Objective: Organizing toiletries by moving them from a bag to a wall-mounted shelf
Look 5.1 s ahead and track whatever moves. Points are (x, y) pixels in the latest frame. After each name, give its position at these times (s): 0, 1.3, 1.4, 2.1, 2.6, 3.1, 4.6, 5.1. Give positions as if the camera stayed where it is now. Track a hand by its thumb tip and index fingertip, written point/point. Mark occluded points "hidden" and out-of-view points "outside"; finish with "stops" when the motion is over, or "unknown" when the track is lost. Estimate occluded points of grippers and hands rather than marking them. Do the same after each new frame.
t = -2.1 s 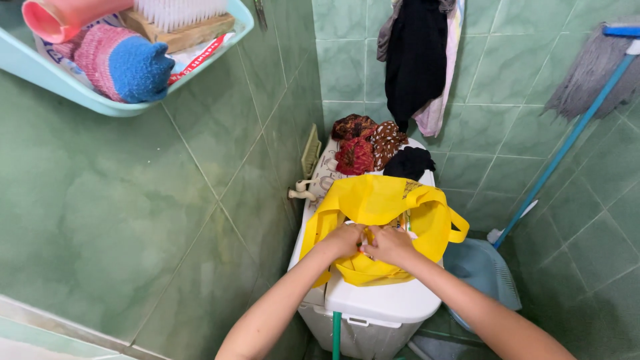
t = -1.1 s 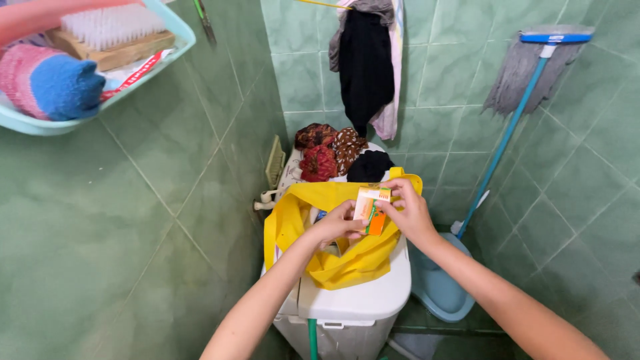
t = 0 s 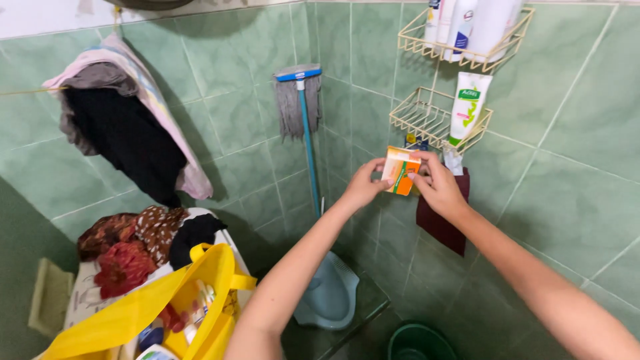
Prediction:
orange and white soap box: (401, 171) (452, 127) stops
left hand: (396, 183)/(387, 161) (452, 143)/(453, 114) (450, 143)/(454, 113) (459, 117)/(458, 111) (457, 116)/(461, 104) (464, 110)/(461, 100) (318, 195)/(312, 168) (141, 291)/(139, 269)
right hand: (410, 173)/(412, 154) (461, 134)/(467, 116) (461, 135)/(468, 116) (476, 112)/(483, 105) (479, 112)/(486, 114) (481, 114)/(492, 104) (321, 181)/(314, 178) (174, 307)/(168, 309)

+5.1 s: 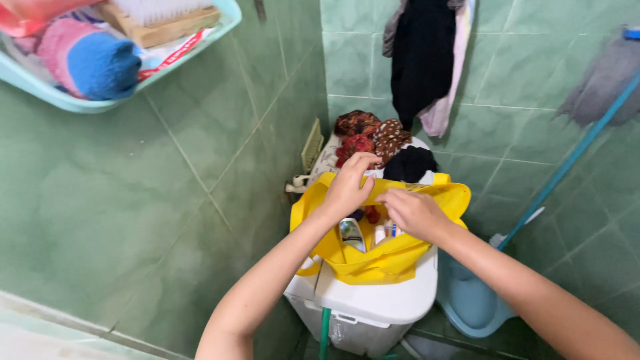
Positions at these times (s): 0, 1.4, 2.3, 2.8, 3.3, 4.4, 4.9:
white shampoo bottle with blue cap: (351, 233) hidden (375, 198) (486, 161) outside outside outside
yellow tote bag: (378, 230) (359, 219) (354, 217) (354, 217) (354, 217) hidden hidden
left hand: (374, 176)/(383, 161) (356, 193)/(374, 182) (376, 215)/(378, 184) (472, 195)/(465, 172) outside outside outside
right hand: (386, 204)/(381, 202) (330, 244)/(349, 224) (390, 207)/(381, 185) (533, 155)/(536, 110) outside outside outside

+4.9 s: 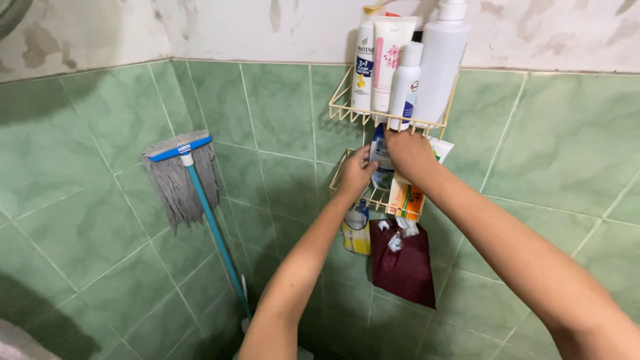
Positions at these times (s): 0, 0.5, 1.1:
white shampoo bottle with blue cap: (382, 156) (384, 160) (395, 144)
left hand: (379, 162)/(372, 146) (383, 161)/(373, 145) (361, 173)/(365, 164)
right hand: (398, 147)/(393, 140) (395, 142)/(393, 141) (384, 163)/(374, 163)

